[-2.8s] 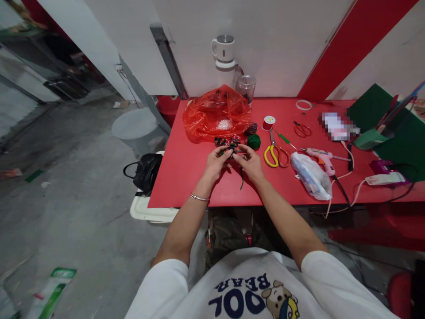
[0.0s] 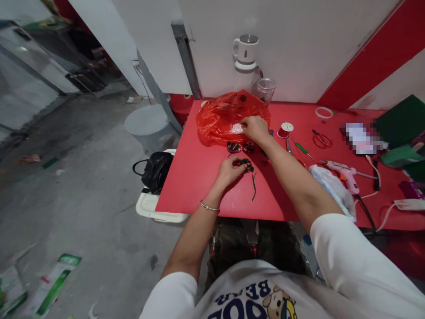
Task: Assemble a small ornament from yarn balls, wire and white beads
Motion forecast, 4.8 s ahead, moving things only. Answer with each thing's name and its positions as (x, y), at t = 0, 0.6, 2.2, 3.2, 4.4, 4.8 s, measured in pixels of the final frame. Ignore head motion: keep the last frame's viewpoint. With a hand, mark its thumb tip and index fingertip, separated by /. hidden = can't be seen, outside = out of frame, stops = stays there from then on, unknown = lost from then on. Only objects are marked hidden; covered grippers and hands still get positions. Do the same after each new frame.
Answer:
dark multicolored yarn bundle: (244, 165) hidden (244, 164) (244, 164) (262, 172) hidden
clear packet of white beads: (236, 128) (237, 128) (226, 153) (224, 153) (238, 168) (239, 166)

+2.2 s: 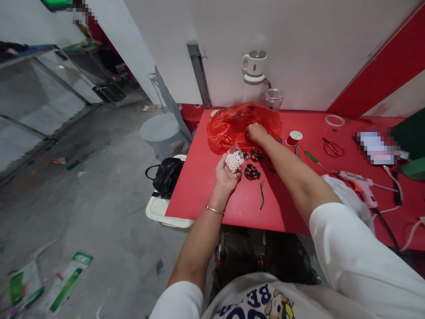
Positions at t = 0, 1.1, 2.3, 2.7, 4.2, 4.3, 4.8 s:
dark multicolored yarn bundle: (252, 172) (252, 172) (270, 181) hidden (269, 175) stops
clear packet of white beads: (234, 160) (232, 160) (244, 175) stops
spool of red wire: (294, 138) (294, 138) (294, 138) (294, 138) (294, 138) (294, 137) (311, 114)
left hand: (227, 151)/(235, 154) (226, 155)/(232, 155) (247, 163)/(245, 170) unknown

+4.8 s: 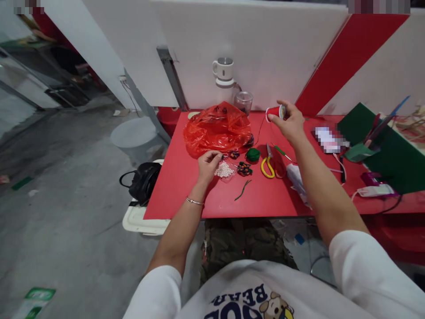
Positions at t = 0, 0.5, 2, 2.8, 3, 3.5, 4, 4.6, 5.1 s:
spool of red wire: (275, 113) (277, 137) (278, 148) (266, 141) (268, 133) (277, 152) (273, 157) (278, 156) (278, 156)
left hand: (223, 154)/(221, 156) (263, 150)/(259, 149) (241, 202)/(231, 201) (246, 180)/(240, 184) (246, 176)/(241, 178) (199, 150)/(199, 155) (228, 157)/(225, 161) (232, 154)/(229, 162) (226, 143)/(229, 143)
right hand: (269, 115)/(276, 101) (273, 143)/(271, 127) (273, 152)/(277, 144) (265, 140)/(270, 139) (265, 133)/(272, 130) (278, 148)/(274, 141) (263, 158)/(261, 144) (241, 161)/(239, 163) (249, 154)/(246, 156)

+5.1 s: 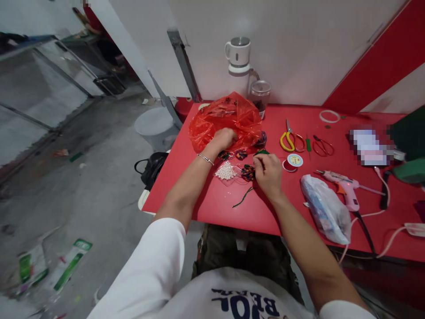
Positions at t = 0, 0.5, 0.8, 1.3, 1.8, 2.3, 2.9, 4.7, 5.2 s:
left hand: (234, 140)/(237, 140) (230, 139)/(233, 140) (230, 143)/(235, 144) (241, 139)/(240, 138) (249, 154)/(243, 150) (251, 156)/(245, 152) (252, 159)/(246, 154) (240, 136)/(243, 135) unknown

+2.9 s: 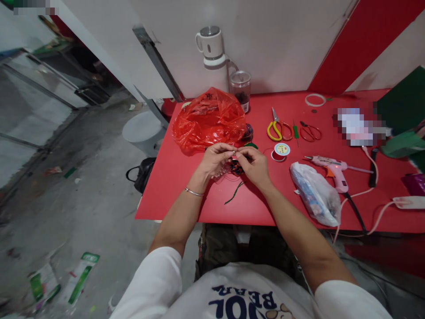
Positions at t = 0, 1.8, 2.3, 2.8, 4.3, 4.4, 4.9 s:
left hand: (235, 154)/(231, 150) (227, 131)/(230, 130) unknown

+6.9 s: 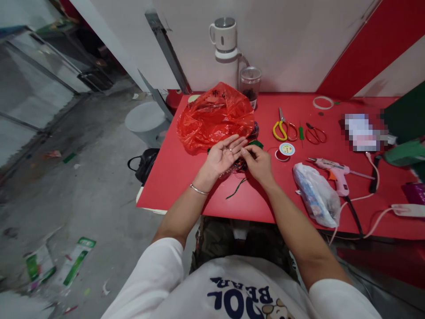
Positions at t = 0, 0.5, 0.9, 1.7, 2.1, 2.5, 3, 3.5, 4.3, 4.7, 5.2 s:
left hand: (232, 142)/(236, 135) (229, 136)/(238, 134) (231, 146)/(239, 132) (232, 155)/(242, 133) (232, 156)/(243, 135) (233, 157)/(244, 135) (232, 159)/(245, 138) (233, 155)/(243, 135) (240, 144)/(249, 139) (247, 148)/(248, 143) (241, 142)/(241, 147)
right hand: (242, 149)/(240, 154) (237, 156)/(237, 162) (239, 155)/(238, 159) (239, 155)/(239, 160) (240, 155)/(244, 160) (240, 155)/(244, 160) (239, 156)/(243, 163) (236, 156)/(240, 163) (238, 157)/(240, 163) (241, 149)/(249, 155) (245, 152)/(249, 155)

